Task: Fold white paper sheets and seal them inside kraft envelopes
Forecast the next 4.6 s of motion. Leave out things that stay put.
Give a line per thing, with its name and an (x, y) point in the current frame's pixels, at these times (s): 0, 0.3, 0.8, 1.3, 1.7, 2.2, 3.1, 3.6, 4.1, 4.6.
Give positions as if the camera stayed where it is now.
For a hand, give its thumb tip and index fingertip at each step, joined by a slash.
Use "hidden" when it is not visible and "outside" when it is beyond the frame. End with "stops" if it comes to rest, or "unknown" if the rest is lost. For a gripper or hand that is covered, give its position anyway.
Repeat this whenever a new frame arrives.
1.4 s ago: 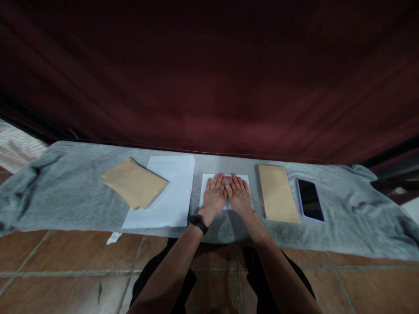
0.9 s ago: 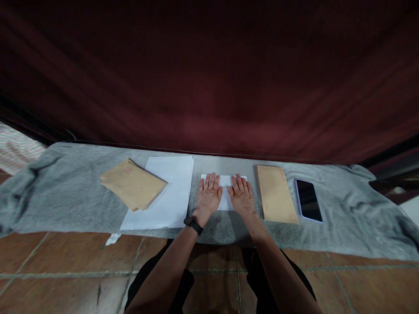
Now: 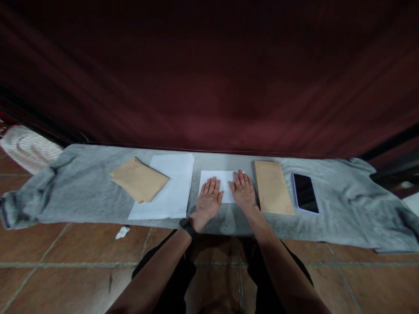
left hand: (221, 193)/(219, 182) (224, 200)/(223, 187) (224, 201)/(222, 188) (225, 201)/(224, 188) (225, 201)/(225, 187) (224, 201)/(225, 189) (220, 184)/(221, 174) (216, 182)/(212, 172) (211, 182)/(205, 172) (218, 189)/(214, 176)
right hand: (231, 183)/(235, 173) (231, 184)/(236, 173) (222, 190)/(222, 180) (228, 186)/(229, 176) (232, 185)/(236, 174) (225, 190)/(224, 180) (223, 182)/(224, 174) (227, 182)/(230, 173) (233, 182)/(240, 172) (232, 183)/(239, 173)

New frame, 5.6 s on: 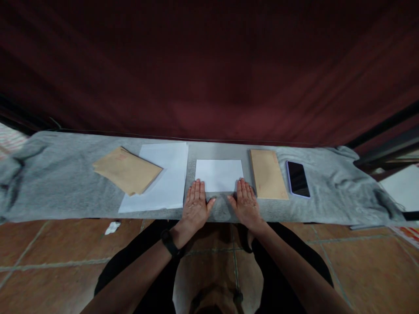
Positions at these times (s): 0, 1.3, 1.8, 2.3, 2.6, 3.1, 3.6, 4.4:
folded white paper sheet: (219, 175) (219, 175) (219, 175) (219, 175) (219, 175) (219, 175) (226, 170) (232, 176)
left hand: (213, 199)/(203, 183) (211, 181)/(205, 169) (216, 174)/(215, 164) (208, 172)/(202, 162) (208, 172)/(200, 162) (209, 177)/(206, 166) (210, 171)/(208, 160) (208, 176)/(222, 168)
right hand: (229, 197)/(239, 181) (227, 183)/(235, 172) (218, 172)/(220, 164) (230, 171)/(238, 162) (235, 170)/(240, 162) (239, 174)/(243, 172) (239, 169)/(240, 169) (237, 184)/(237, 183)

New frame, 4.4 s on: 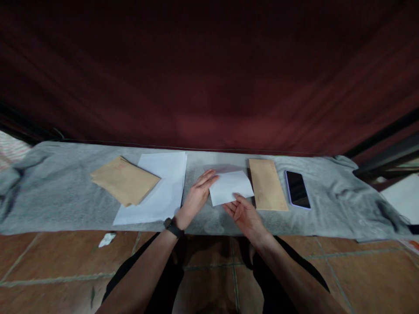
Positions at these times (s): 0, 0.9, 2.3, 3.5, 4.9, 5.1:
folded white paper sheet: (230, 187) (220, 189) stops
left hand: (206, 187)/(220, 178) (229, 203)/(233, 192) (208, 221)/(218, 205) (204, 193)/(201, 202) (204, 187)/(205, 190) (204, 186)/(205, 189)
right hand: (235, 195)/(235, 194) (234, 208)/(230, 213) (239, 208)/(233, 196) (236, 198)/(234, 201) (235, 188)/(237, 191) (236, 188)/(239, 190)

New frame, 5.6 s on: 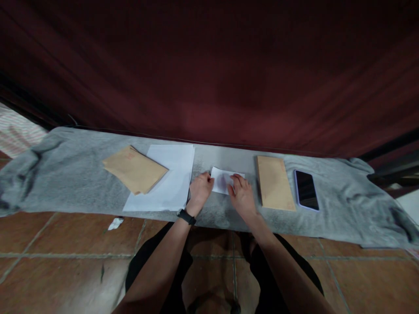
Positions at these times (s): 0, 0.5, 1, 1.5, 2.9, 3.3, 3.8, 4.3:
left hand: (212, 179)/(211, 181) (213, 181)/(211, 181) (234, 192)/(229, 178) (229, 204)/(218, 185) (218, 201)/(215, 186) (221, 194)/(219, 179) (222, 190)/(225, 177) (219, 186)/(215, 174)
right hand: (231, 185)/(231, 178) (216, 201)/(219, 185) (219, 205)/(216, 188) (232, 201)/(236, 186) (230, 205)/(238, 189) (235, 194)/(238, 182) (224, 189)/(228, 178) (233, 191)/(240, 178)

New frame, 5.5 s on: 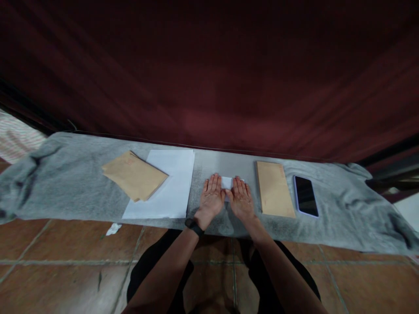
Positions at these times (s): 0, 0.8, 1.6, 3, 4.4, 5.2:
left hand: (222, 191)/(220, 178) (237, 213)/(237, 197) (236, 220)/(237, 205) (231, 196)/(232, 186) (218, 189)/(215, 176) (217, 187)/(214, 177)
right hand: (228, 192)/(234, 180) (239, 190)/(240, 180) (223, 187)/(221, 179) (236, 197)/(241, 184) (235, 196)/(244, 183) (221, 202)/(228, 187)

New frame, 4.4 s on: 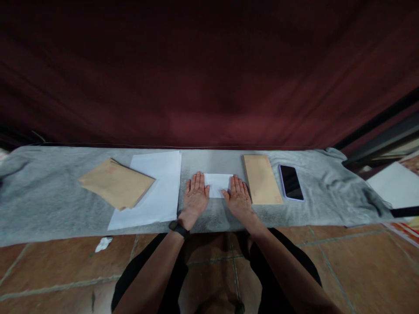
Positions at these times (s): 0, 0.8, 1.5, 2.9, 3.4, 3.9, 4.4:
left hand: (208, 187)/(203, 175) (205, 185)/(201, 175) (203, 188)/(196, 172) (201, 192)/(203, 180) (225, 208)/(217, 190) (212, 203)/(205, 187) (230, 198)/(225, 183)
right hand: (224, 191)/(233, 178) (211, 199)/(217, 183) (230, 183)/(231, 183) (213, 209)/(216, 192) (221, 206)/(220, 191) (226, 203)/(230, 188) (230, 203)/(229, 189)

